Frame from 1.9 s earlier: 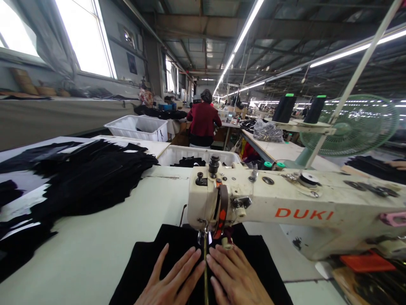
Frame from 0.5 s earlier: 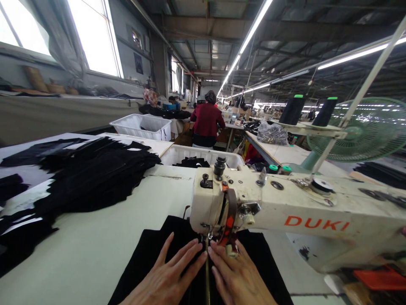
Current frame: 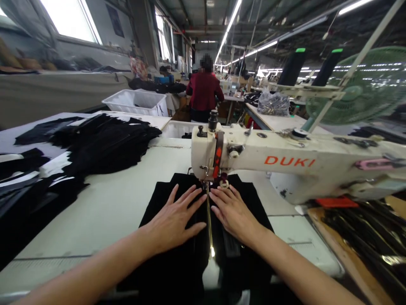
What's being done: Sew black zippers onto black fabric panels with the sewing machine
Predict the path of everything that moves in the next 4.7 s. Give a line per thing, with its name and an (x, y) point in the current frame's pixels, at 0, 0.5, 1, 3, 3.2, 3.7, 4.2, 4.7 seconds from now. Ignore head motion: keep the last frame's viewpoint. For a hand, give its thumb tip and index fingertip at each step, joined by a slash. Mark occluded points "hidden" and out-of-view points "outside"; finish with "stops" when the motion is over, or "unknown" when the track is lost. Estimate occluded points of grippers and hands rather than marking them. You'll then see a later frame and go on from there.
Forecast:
black fabric panels joined by a zipper: (207, 227) (206, 229) (206, 231) (202, 204) (202, 199) (200, 190) (200, 189) (196, 184)
left hand: (201, 228)/(208, 203) (181, 271)/(206, 251) (174, 281)/(212, 262) (198, 233)/(208, 225) (197, 229)/(210, 217) (191, 209)/(210, 199) (204, 202)/(209, 203) (203, 193)/(206, 195)
right hand: (213, 211)/(207, 200) (220, 265)/(203, 252) (215, 273)/(204, 267) (211, 223)/(206, 225) (209, 217)/(204, 217) (210, 204)/(201, 199) (216, 224)/(213, 225) (208, 204)/(208, 197)

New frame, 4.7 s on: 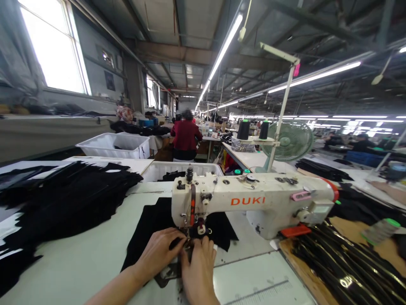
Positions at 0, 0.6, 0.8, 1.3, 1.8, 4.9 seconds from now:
black fabric panels joined by a zipper: (178, 230) (175, 229) (170, 231) (166, 226) (171, 237) hidden
left hand: (184, 240)/(188, 243) (185, 244)/(188, 248) (186, 246)/(188, 249) (186, 254)/(186, 252) (167, 274)/(185, 252) outside
right hand: (190, 253)/(190, 245) (198, 248)/(196, 244) (200, 244)/(198, 240) (197, 227)/(196, 225) (195, 255)/(186, 251) (201, 243)/(198, 236)

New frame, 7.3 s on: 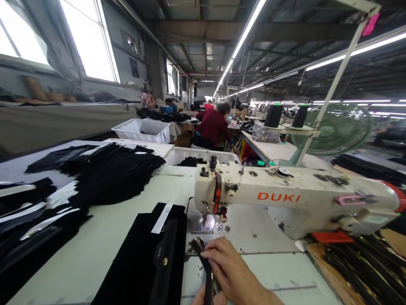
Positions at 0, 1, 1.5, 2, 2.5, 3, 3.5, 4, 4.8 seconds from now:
black fabric panel with white label and gold clasp: (149, 258) (149, 258) (163, 257) (174, 255) (177, 249) (175, 249) (174, 248) (176, 241) (178, 237)
black zipper with gold teeth: (208, 275) (209, 272) (211, 268) (210, 262) (211, 261) (211, 258) (211, 256) (210, 250) (210, 246)
right hand: (214, 260)/(200, 259) (214, 265)/(205, 255) (212, 253)/(203, 239) (213, 259)/(205, 240) (211, 256)/(205, 237) (209, 257)/(206, 238) (214, 251)/(205, 234) (209, 246)/(206, 230) (213, 239)/(205, 225)

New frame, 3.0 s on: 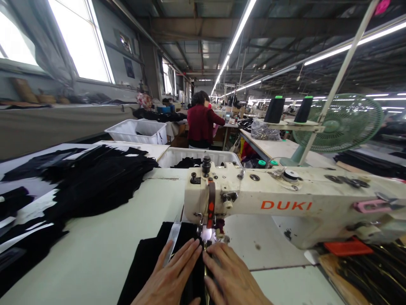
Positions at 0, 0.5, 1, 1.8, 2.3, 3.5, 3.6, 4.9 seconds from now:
black fabric panel with white label and gold clasp: (163, 271) (163, 269) (165, 260) (167, 255) (158, 289) outside outside hidden
black zipper with gold teeth: (207, 280) (206, 276) (205, 268) (206, 264) (209, 298) outside outside (206, 269)
left hand: (189, 291)/(205, 248) (188, 286)/(204, 250) (182, 277)/(204, 245) (183, 275)/(204, 237) outside/(208, 281) outside outside unknown
right hand: (204, 279)/(201, 254) (211, 269)/(200, 248) (205, 262)/(201, 243) (210, 254)/(199, 237) outside/(206, 278) outside outside (204, 263)/(197, 252)

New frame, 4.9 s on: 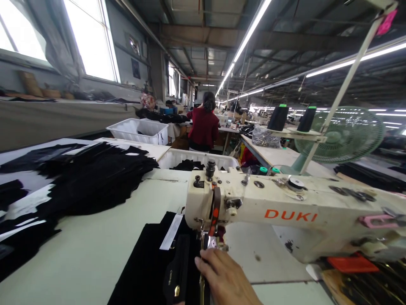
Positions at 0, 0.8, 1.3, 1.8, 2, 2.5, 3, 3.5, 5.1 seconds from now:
black fabric panel with white label and gold clasp: hidden hidden (162, 263) (160, 266) (160, 269) (158, 257) (163, 240) (165, 230) hidden
black zipper with gold teeth: (203, 280) (201, 265) (203, 279) (201, 287) (201, 290) (201, 272) (201, 254) (202, 244) hidden
right hand: (201, 273)/(194, 260) (215, 251)/(208, 247) (212, 249)/(207, 245) (210, 237)/(206, 236) (205, 224)/(206, 219) (212, 264)/(200, 254) (212, 254)/(203, 240) (213, 263)/(199, 259) unknown

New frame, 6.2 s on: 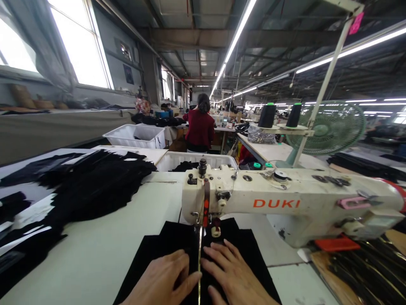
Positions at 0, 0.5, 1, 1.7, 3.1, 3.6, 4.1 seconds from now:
black fabric panel with white label and gold clasp: (236, 264) (235, 266) (235, 265) (234, 264) (244, 291) (249, 288) (245, 290)
black zipper with gold teeth: (200, 265) (200, 269) (200, 267) (200, 265) (203, 286) (207, 280) (202, 285)
plain black fabric panel: (162, 266) (160, 268) (160, 265) (162, 261) outside outside outside
left hand: (196, 274)/(188, 279) (191, 293)/(200, 263) (187, 288)/(198, 256) (181, 279)/(201, 257) outside/(204, 276) outside outside
right hand: (206, 290)/(198, 264) (213, 286)/(200, 268) (211, 284)/(199, 261) (209, 285)/(200, 261) outside/(203, 276) outside outside

